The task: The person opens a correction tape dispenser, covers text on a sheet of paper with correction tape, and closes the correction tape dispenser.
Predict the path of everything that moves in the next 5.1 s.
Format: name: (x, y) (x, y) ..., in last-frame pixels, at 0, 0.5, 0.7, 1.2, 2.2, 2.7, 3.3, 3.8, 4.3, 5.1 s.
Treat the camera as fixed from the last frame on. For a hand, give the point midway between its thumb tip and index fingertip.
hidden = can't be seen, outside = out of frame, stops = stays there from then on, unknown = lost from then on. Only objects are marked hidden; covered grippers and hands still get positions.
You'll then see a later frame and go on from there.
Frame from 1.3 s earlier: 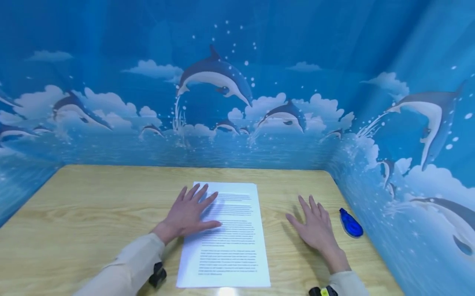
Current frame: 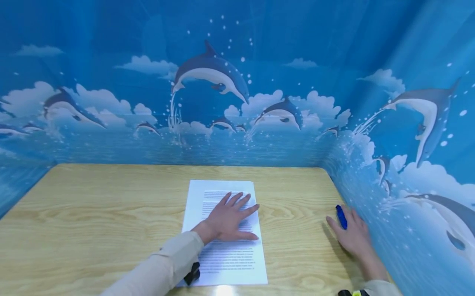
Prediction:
blue correction tape dispenser: (342, 218) (344, 219) (345, 219) (345, 219) (323, 204) (288, 195) (249, 202) (244, 202) (244, 200) (242, 206)
right hand: (336, 211) (342, 215) (343, 218) (345, 218) (322, 203) (287, 195) (249, 203) (245, 204) (252, 198) (249, 202)

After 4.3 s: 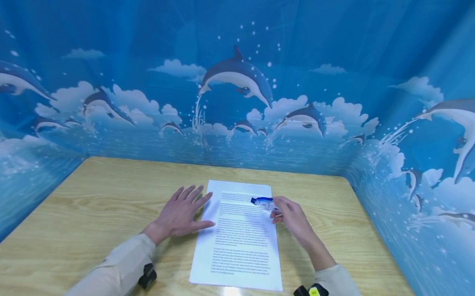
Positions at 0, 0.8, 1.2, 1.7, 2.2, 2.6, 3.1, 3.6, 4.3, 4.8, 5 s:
blue correction tape dispenser: (266, 204) (264, 210) (261, 211) (260, 212) (261, 212) (259, 214) (259, 213) (265, 211) (265, 213) (268, 202) (258, 202)
left hand: (212, 209) (218, 207) (238, 210) (246, 218) (248, 224) (252, 224) (252, 220) (223, 216) (214, 225) stops
right hand: (271, 202) (267, 206) (264, 207) (263, 208) (263, 208) (262, 209) (262, 209) (268, 207) (269, 210) (266, 199) (261, 200)

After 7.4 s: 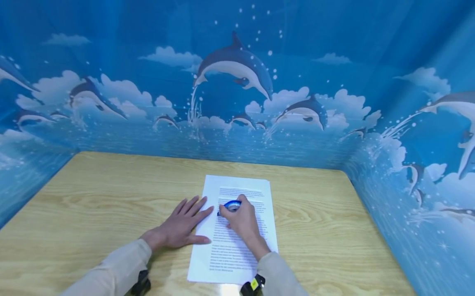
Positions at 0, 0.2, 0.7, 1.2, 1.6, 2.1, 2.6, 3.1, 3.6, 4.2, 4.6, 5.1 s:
blue correction tape dispenser: (232, 207) (233, 207) (236, 207) (240, 207) (242, 207) (246, 208) (251, 208) (256, 209) (261, 209) (266, 210) (268, 210) (271, 210)
right hand: (225, 206) (226, 206) (228, 207) (233, 208) (235, 208) (239, 209) (244, 209) (249, 209) (254, 210) (259, 210) (262, 211) (265, 211)

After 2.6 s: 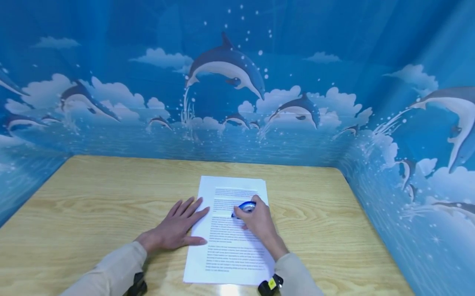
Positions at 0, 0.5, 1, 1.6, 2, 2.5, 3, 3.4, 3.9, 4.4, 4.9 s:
blue correction tape dispenser: (246, 208) (251, 209) (256, 209) (261, 209) (264, 209) (266, 210) (268, 210) (269, 210) (270, 210) (272, 210) (277, 207)
right hand: (239, 209) (244, 209) (249, 210) (254, 210) (257, 210) (260, 211) (262, 211) (263, 211) (264, 211) (265, 212) (275, 201)

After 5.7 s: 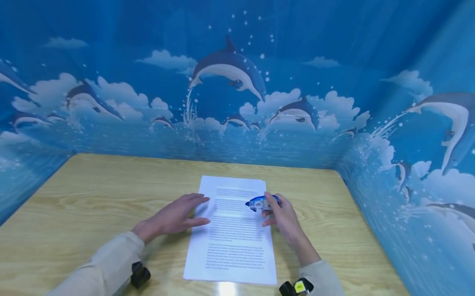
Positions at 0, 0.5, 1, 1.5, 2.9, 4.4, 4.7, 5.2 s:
blue correction tape dispenser: (262, 203) (258, 205) (248, 206) (243, 206) (242, 210) (285, 196) (309, 197) (349, 209)
left hand: (208, 210) (225, 210) (236, 209) (235, 216) (224, 212) (230, 199) (242, 201) (267, 211)
right hand: (263, 196) (263, 197) (252, 202) (249, 201) (247, 205) (281, 196) (305, 197) (346, 208)

